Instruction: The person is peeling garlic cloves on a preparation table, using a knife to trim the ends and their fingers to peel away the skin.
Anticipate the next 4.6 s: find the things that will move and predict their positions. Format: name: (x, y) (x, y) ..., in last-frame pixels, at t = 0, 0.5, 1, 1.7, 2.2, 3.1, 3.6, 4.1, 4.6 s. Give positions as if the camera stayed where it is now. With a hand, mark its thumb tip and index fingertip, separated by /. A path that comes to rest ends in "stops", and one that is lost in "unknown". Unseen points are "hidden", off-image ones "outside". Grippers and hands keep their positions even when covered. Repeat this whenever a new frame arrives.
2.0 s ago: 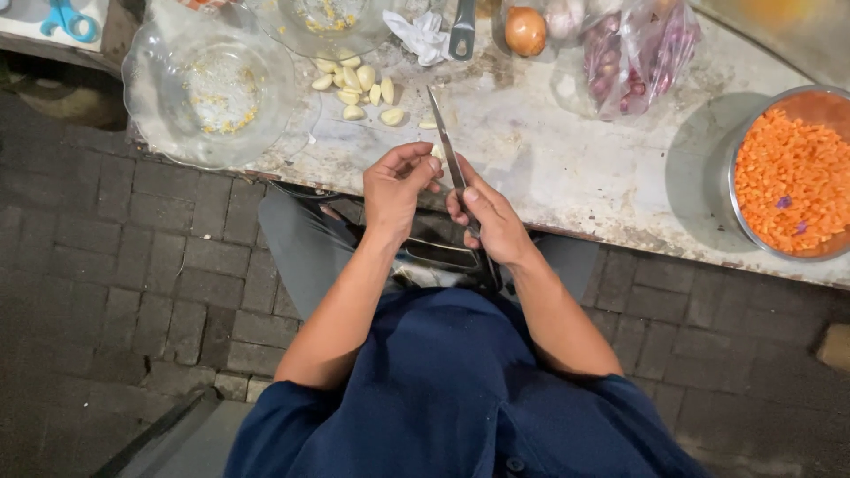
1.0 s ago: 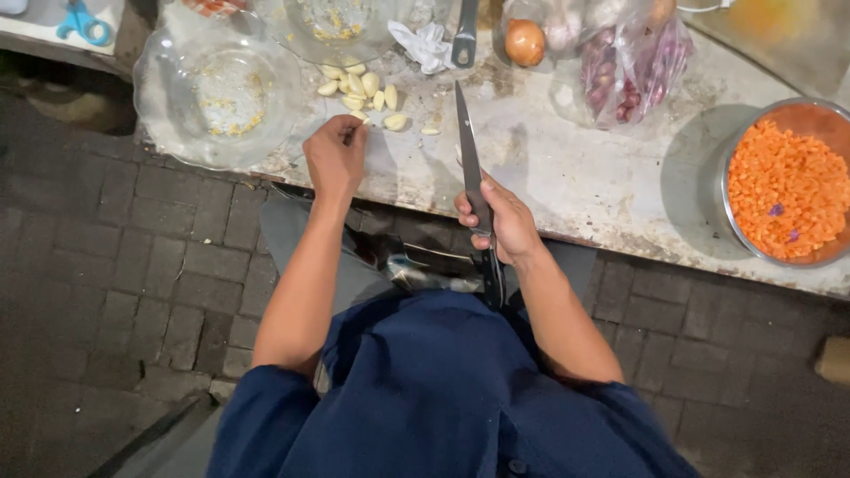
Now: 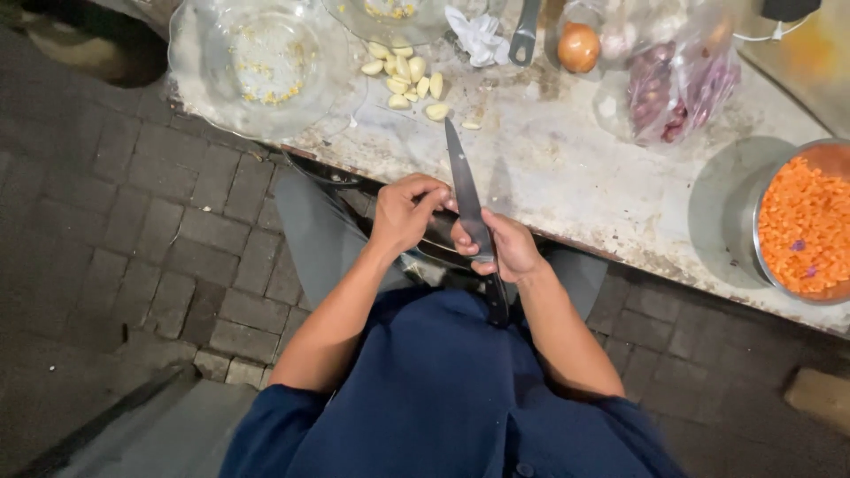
black-handled kitchen knife: (474, 223) (571, 189) (587, 184) stops
left hand: (445, 191)/(451, 192) (475, 91)/(485, 87) (446, 108)/(442, 124) (436, 177)/(432, 176) (372, 136)/(365, 135) (333, 172)/(334, 171) (363, 169)/(354, 159) (413, 193)/(395, 193) (466, 263)/(465, 214)
right hand: (485, 204)/(460, 230) (568, 201)/(582, 172) (570, 181)/(587, 150) (447, 173)/(450, 134) (454, 211)/(448, 199) (357, 159)/(358, 157) (375, 148)/(365, 148) (420, 191)/(404, 193) (483, 202)/(449, 218)

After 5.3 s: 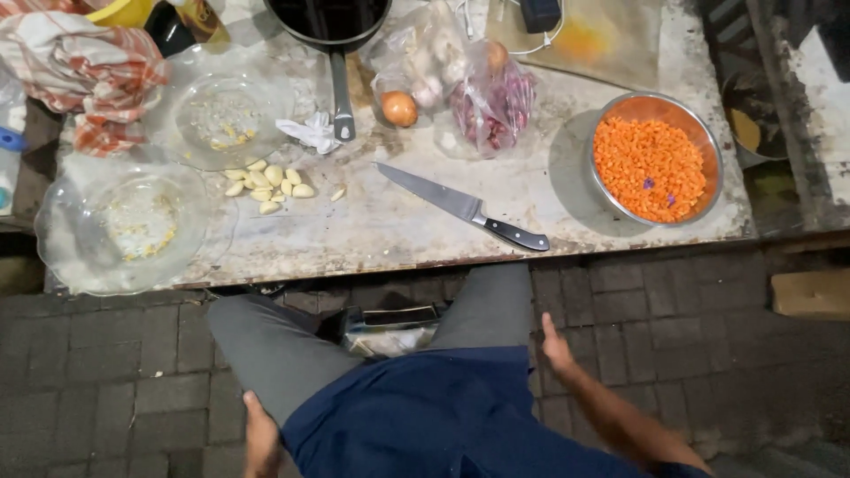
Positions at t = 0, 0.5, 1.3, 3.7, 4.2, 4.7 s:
left hand: (248, 394)/(265, 400) (342, 383)/(313, 347) (272, 387)/(301, 331) unknown
right hand: (544, 314)/(548, 339) (481, 343)/(480, 308) (512, 321)/(475, 298) unknown

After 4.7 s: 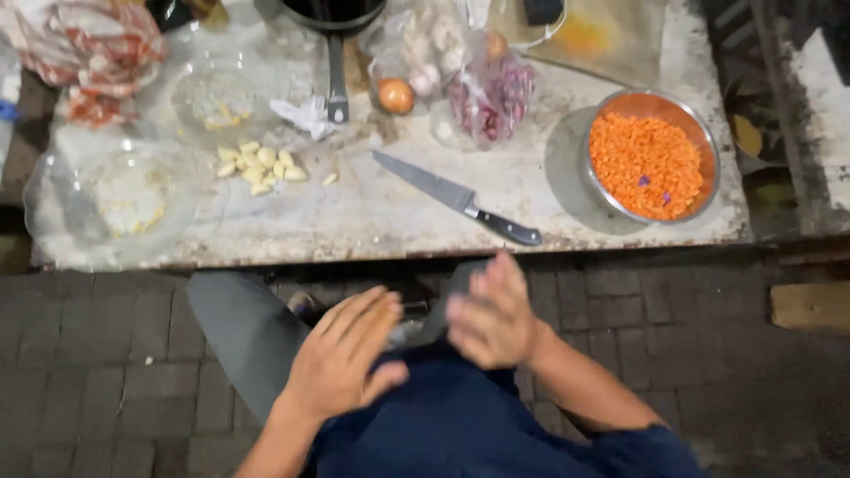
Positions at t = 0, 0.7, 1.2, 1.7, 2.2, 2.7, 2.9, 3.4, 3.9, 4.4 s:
plastic bag of shallots: (490, 97) (492, 79) (463, 47) (463, 45) (461, 55) stops
steel bowl of diced carrots: (651, 157) (651, 157) (651, 157) (651, 157) (652, 154) (681, 136) (706, 124) stops
saucepan of dark liquid: (332, 8) (332, 8) (332, 8) (332, 8) (332, 8) (332, 8) (332, 8) (332, 8) outside outside
left hand: (399, 383)/(405, 323) (366, 215)/(328, 171) (364, 213)/(329, 177) (356, 214)/(332, 180) (364, 215)/(338, 183) (358, 212)/(335, 182) (357, 213)/(334, 182) (353, 214)/(328, 184) (338, 91)/(321, 82) (273, 49)/(269, 49)
right hand: (454, 328)/(459, 298) (440, 94)/(452, 40) (416, 22)/(417, 21) (413, 84)/(430, 23) (614, 223)/(662, 212) (673, 204)/(689, 194) (698, 194)/(716, 182) (517, 238)/(530, 212) (500, 226)/(505, 204) (502, 221)/(508, 202)

